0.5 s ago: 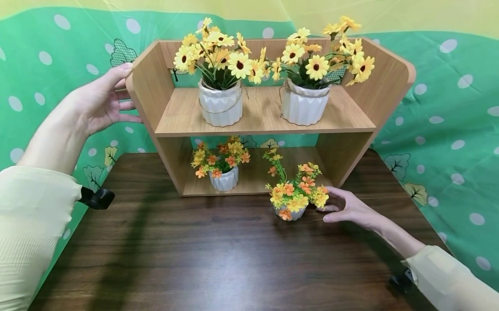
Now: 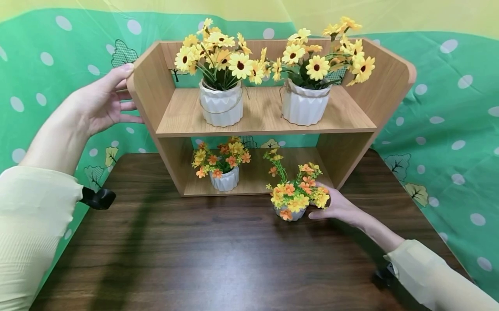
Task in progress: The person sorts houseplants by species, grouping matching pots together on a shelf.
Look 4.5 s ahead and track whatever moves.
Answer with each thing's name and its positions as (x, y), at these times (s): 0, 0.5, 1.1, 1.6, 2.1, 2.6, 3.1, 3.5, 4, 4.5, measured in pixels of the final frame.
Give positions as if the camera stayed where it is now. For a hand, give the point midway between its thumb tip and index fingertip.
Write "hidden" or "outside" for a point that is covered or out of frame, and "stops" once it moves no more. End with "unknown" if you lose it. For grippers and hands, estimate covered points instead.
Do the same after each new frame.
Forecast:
small white pot of orange and yellow flowers with a tall sprig: (295, 196) (294, 196) (295, 196) (296, 196) (294, 182) (293, 168) stops
right hand: (316, 199) (305, 199) stops

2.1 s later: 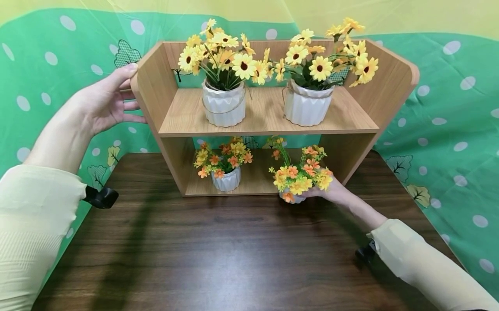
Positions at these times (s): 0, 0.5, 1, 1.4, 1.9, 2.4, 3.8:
small white pot of orange and yellow flowers with a tall sprig: (296, 182) (295, 169) stops
left hand: (151, 70) (151, 70) (151, 69) (151, 69) (151, 70) (152, 70) (155, 114)

